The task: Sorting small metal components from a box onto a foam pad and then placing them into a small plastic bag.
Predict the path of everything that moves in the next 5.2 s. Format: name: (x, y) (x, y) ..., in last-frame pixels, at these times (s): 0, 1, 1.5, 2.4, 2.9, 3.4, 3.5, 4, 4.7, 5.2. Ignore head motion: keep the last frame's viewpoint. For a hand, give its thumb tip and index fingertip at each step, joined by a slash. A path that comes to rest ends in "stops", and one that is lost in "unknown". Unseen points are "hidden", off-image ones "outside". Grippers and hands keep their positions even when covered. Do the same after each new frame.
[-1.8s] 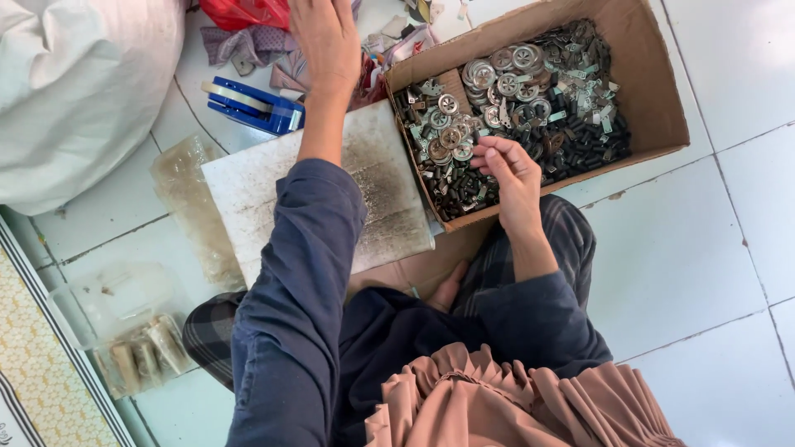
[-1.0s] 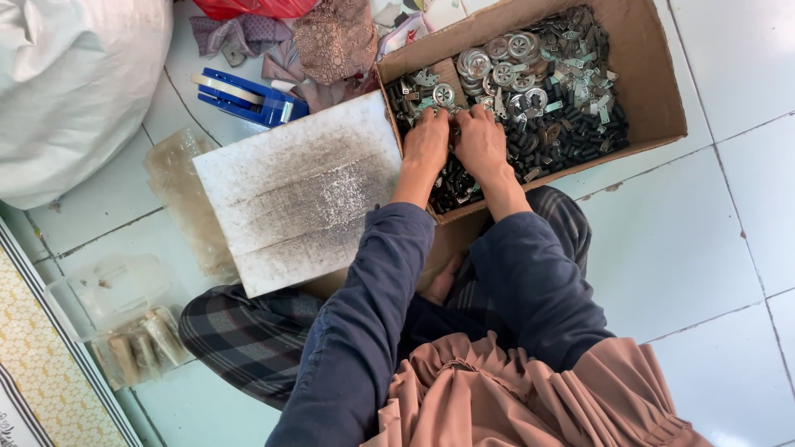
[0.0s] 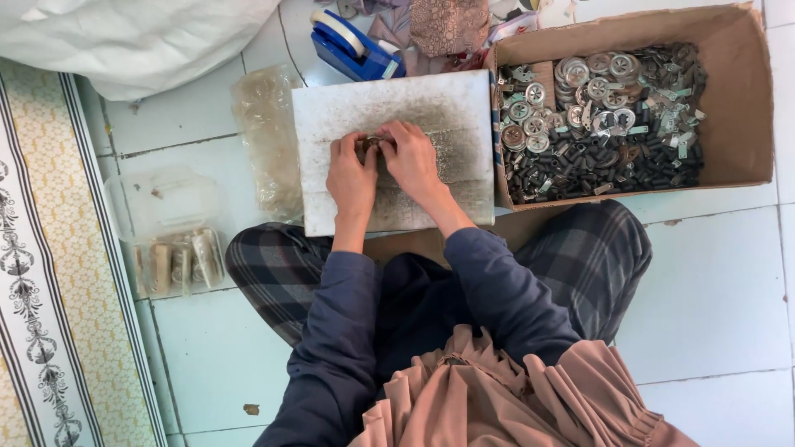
silver metal wheel: hidden hidden (542, 119) (399, 144) stops
copper-brown metal wheel: hidden hidden hidden hidden hidden hidden hidden hidden (545, 122) (514, 112)
left hand: (372, 146)/(360, 138) (525, 139)/(525, 123) (539, 121)/(549, 107) (386, 150)/(384, 133) (530, 139)/(526, 131) (522, 137)/(520, 131) (520, 136)/(519, 130) (526, 129)/(525, 121) (539, 122)/(538, 115) (506, 120)/(512, 105)
right hand: (381, 144)/(380, 133) (543, 137)/(550, 118) (547, 123)/(552, 112) (419, 133)/(420, 120) (538, 134)/(537, 124) (536, 134)/(535, 127) (534, 137)/(534, 124) (537, 136)/(538, 130) (550, 124)/(551, 116) (523, 117)/(523, 108)

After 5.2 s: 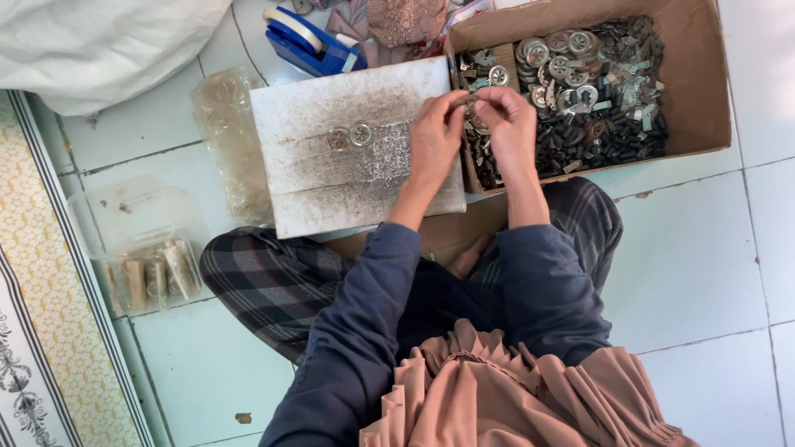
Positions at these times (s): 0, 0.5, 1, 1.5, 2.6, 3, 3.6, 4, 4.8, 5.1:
copper-brown metal wheel: (470, 98) (382, 130) stops
left hand: (462, 106)/(466, 91) (379, 141)/(367, 126) (493, 119)/(509, 100) (485, 124)/(481, 116) (399, 146)/(402, 132) (508, 124)/(519, 106) (491, 132)/(494, 116) (494, 126)/(500, 113) (492, 124)/(495, 108) (495, 118)/(497, 102)
right hand: (477, 101)/(476, 93) (389, 124)/(386, 114) (514, 106)/(508, 96) (489, 117)/(492, 106) (410, 124)/(410, 111) (518, 111)/(518, 104) (508, 126)/(510, 115) (516, 123)/(516, 118) (513, 126)/(513, 115) (502, 124)/(508, 110)

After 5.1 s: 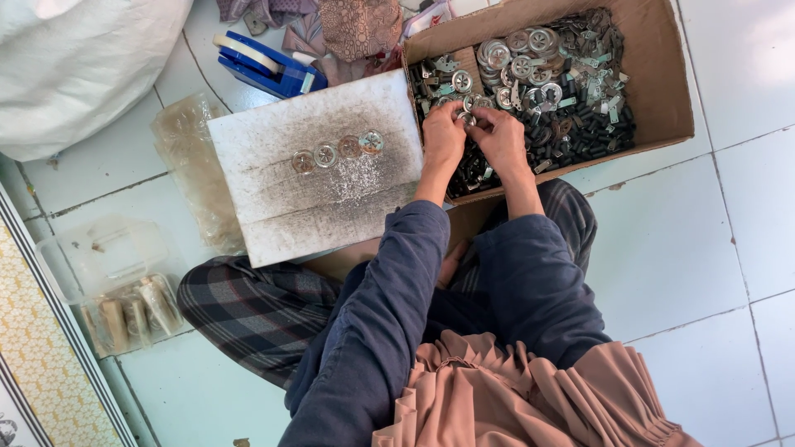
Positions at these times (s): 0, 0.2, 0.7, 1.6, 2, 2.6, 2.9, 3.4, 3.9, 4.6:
silver metal wheel: (467, 118) (464, 117) (475, 110) (395, 138) stops
silver metal wheel: hidden hidden hidden hidden hidden hidden (469, 111) (298, 186) (297, 185) (304, 193)
left hand: (461, 120)/(461, 104) (460, 119)/(463, 103) (466, 115)/(470, 99) (384, 158)/(393, 148) (470, 134)/(466, 124) (460, 137)/(459, 133) (468, 131)/(469, 108) (304, 197)/(288, 181) (296, 193)/(282, 180) (459, 138)/(460, 123)
right hand: (466, 128)/(472, 112) (461, 135)/(470, 111) (469, 122)/(479, 100) (407, 137)/(408, 111) (470, 125)/(472, 111) (470, 128)/(468, 120) (466, 120)/(472, 105) (310, 189)/(302, 177) (303, 186)/(292, 172) (473, 127)/(468, 117)

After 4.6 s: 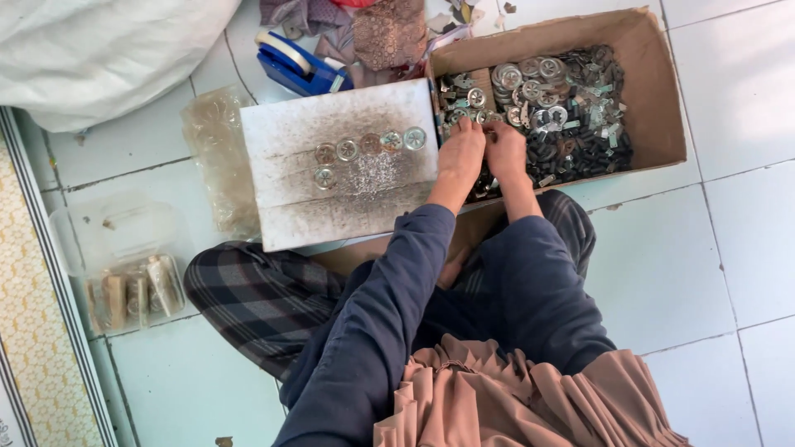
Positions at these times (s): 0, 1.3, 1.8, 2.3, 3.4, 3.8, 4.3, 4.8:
silver metal wheel: hidden (467, 117) (460, 131) (341, 174) stops
silver metal wheel: hidden hidden hidden hidden hidden hidden (465, 129) (367, 167)
left hand: (471, 143)/(472, 130) (458, 128)/(466, 104) (453, 141)/(457, 122) (312, 196)/(311, 181) (474, 151)/(472, 146) (465, 151)/(464, 154) (457, 133)/(459, 118) (347, 186)/(343, 173)
right hand: (484, 134)/(480, 125) (463, 123)/(467, 113) (465, 138)/(467, 123) (345, 173)/(343, 164) (477, 145)/(472, 135) (474, 148)/(464, 140) (474, 134)/(474, 126) (372, 162)/(371, 157)

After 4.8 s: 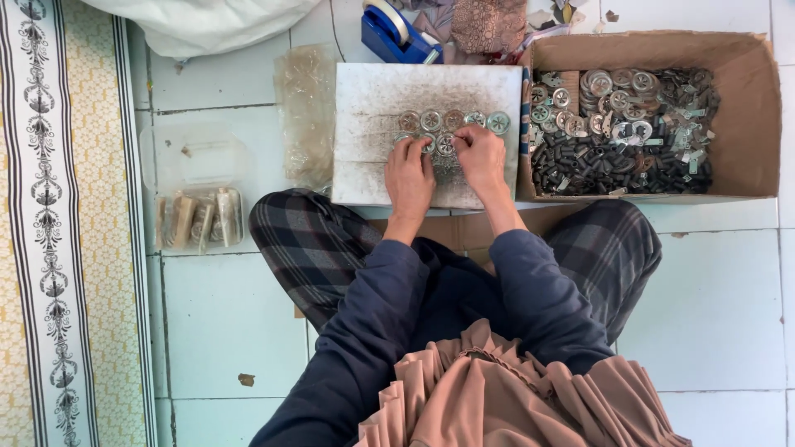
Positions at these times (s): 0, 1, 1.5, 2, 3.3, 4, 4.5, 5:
silver metal wheel: hidden hidden hidden (494, 137) (466, 145) stops
silver metal wheel: hidden hidden hidden hidden hidden (578, 128) (573, 126) (490, 147)
left hand: (429, 156)/(430, 142) (559, 151)/(563, 138) (556, 153)/(566, 125) (473, 148)/(491, 136) (545, 150)/(547, 136) (560, 136)/(568, 114) (562, 132)/(573, 111) (465, 164)/(471, 151)
right hand: (456, 139)/(456, 134) (586, 133)/(593, 122) (569, 135)/(570, 132) (506, 130)/(503, 123) (563, 131)/(569, 119) (590, 123)/(593, 125) (579, 130)/(580, 128) (501, 145)/(501, 141)

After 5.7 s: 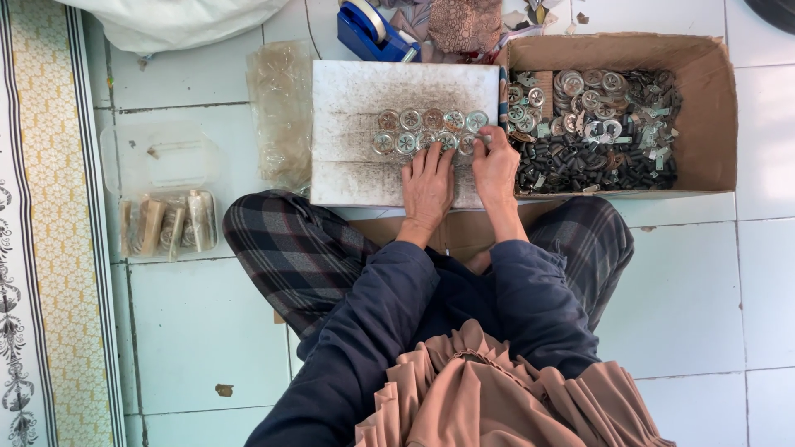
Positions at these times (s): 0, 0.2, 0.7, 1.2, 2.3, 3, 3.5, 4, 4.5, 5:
small clear plastic bag: (281, 114) (281, 114) (281, 114) (281, 114) (259, 83) (347, 107) (411, 86) (374, 125) (388, 132) (405, 136)
left hand: (450, 165)/(452, 150) (450, 165)/(452, 150) (427, 177)/(435, 165) (264, 169)/(257, 160) (252, 160)/(227, 137) (292, 171)/(298, 145) (289, 149)/(295, 133) (393, 176)/(376, 144) (386, 168)/(383, 159) (433, 170)/(422, 153)
right hand: (479, 141)/(483, 130) (478, 140)/(481, 125) (462, 148)/(460, 136) (297, 155)/(290, 155) (273, 107)/(275, 104) (380, 110)/(383, 110) (408, 106)/(409, 102) (384, 154)/(385, 157) (407, 164)/(409, 169) (418, 169)/(417, 166)

